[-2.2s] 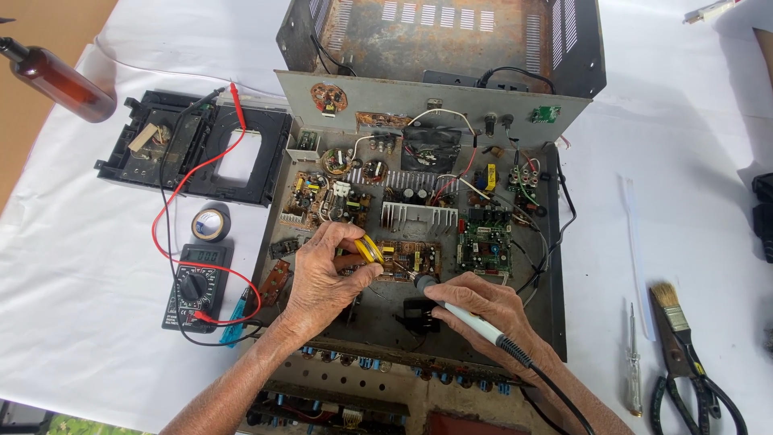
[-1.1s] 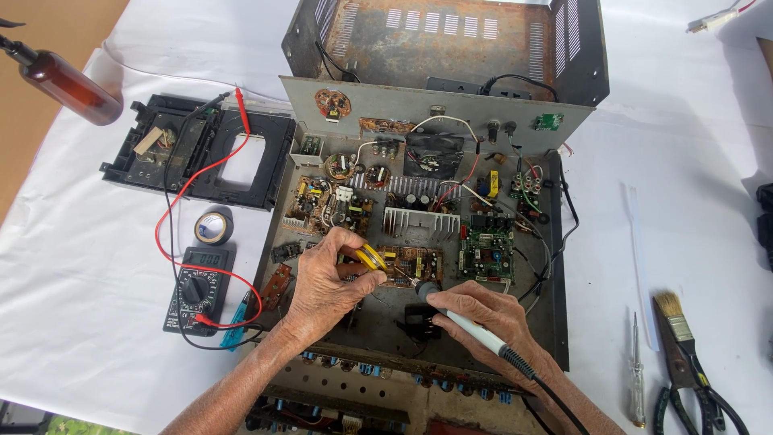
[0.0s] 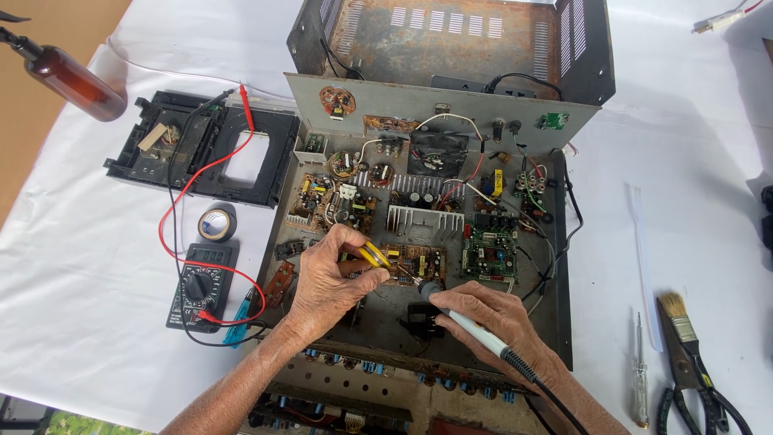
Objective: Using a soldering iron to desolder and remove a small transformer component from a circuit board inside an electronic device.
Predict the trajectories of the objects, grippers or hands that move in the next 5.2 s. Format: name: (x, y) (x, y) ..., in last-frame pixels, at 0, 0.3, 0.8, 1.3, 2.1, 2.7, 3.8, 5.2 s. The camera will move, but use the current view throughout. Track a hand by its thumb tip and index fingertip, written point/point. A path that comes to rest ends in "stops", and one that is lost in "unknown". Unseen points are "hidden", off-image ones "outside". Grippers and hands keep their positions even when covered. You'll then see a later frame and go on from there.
white and grey soldering iron: (470, 325) (465, 321) (454, 315) stops
right hand: (439, 322)/(435, 291) (438, 322)/(435, 289) (429, 316)/(421, 284) stops

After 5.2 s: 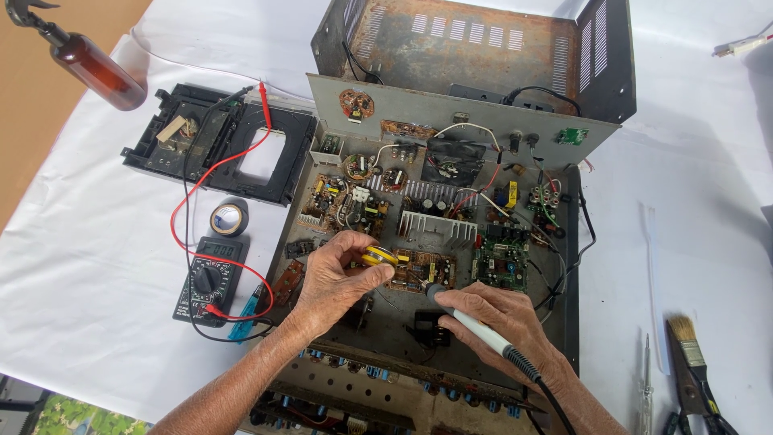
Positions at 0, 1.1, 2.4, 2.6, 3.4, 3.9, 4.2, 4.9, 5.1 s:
white and grey soldering iron: (470, 324) (469, 322) (477, 324) (478, 325) (480, 324) (479, 326) (477, 325) (481, 323) (500, 319)
right hand: (445, 324)/(441, 292) (444, 323)/(440, 289) (449, 322)/(445, 301) (449, 322)/(445, 301) (448, 320)/(447, 302) (451, 323)/(446, 301) (450, 325)/(444, 300) (453, 321)/(448, 298) (464, 316)/(461, 291)

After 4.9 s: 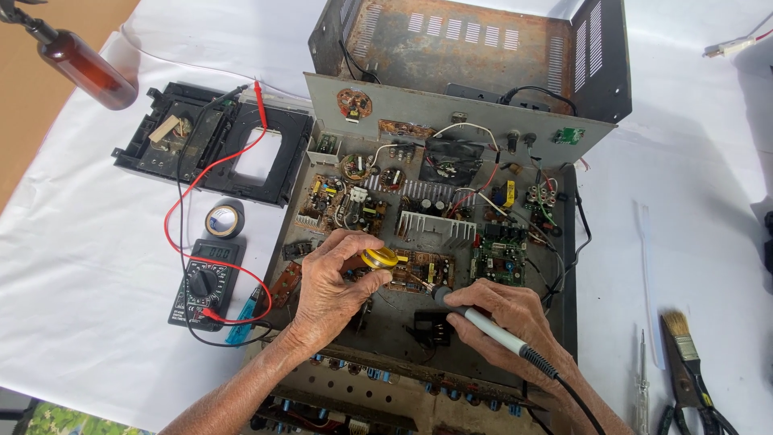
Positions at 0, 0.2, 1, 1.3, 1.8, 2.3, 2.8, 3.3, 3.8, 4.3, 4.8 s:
white and grey soldering iron: (481, 321) (500, 318) (522, 356) (513, 354) (511, 351) (566, 372) (602, 394) (524, 337) (508, 325) (536, 336) (531, 339)
yellow solder wire spool: (379, 257) (383, 259) (396, 273) (397, 275) (399, 276) (388, 273) (393, 284) (472, 271) (467, 263) (459, 304) (443, 338)
left hand: (389, 271)/(384, 245) (392, 275)/(388, 249) (396, 292)/(397, 262) (396, 293)/(398, 262) (395, 294)/(399, 262) (389, 290)/(387, 259) (381, 303)/(388, 267) (450, 289)/(462, 252) (439, 267)/(453, 254) (445, 310)/(458, 289) (443, 347)/(446, 334)
right hand: (453, 319)/(448, 297) (465, 315)/(461, 290) (487, 351)/(491, 323) (484, 355)/(485, 317) (485, 354)/(483, 315) (532, 366)/(546, 336) (577, 389)/(583, 356) (480, 304)/(492, 284) (472, 299)/(473, 280) (484, 314)/(483, 301) (473, 377)/(483, 342)

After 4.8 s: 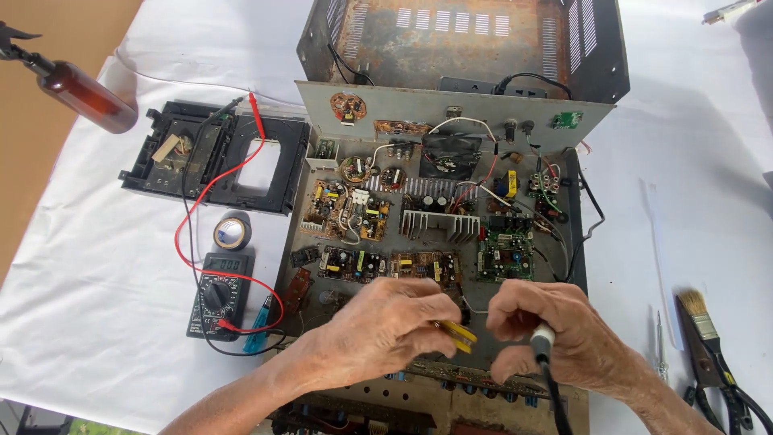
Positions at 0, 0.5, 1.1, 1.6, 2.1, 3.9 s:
white and grey soldering iron: (543, 331) (706, 379) (752, 369) outside outside hidden
yellow solder wire spool: (455, 336) (229, 224) stops
left hand: (457, 344)/(458, 332) (231, 237)/(223, 228) (247, 243)/(225, 216) (250, 244)/(231, 216) (314, 276)/(297, 243) outside/(529, 409)
right hand: (489, 373)/(496, 337) (632, 359)/(638, 339) outside/(737, 366) (769, 366)/outside outside unknown

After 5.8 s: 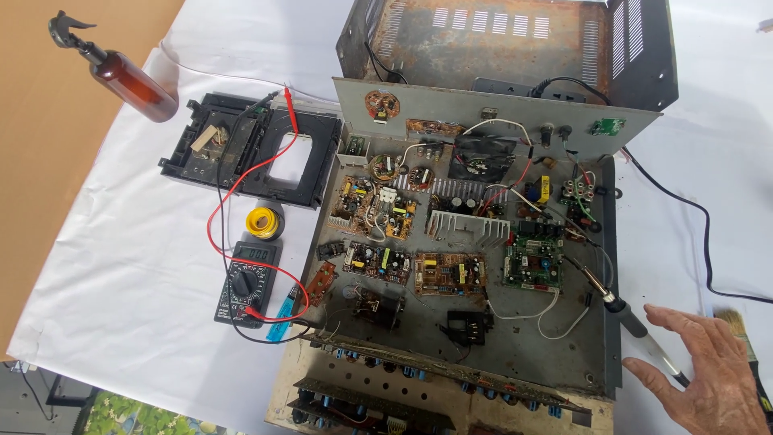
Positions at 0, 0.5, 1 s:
right hand: (629, 363)/(650, 306) (641, 361)/(645, 301) (461, 252)/(456, 230)

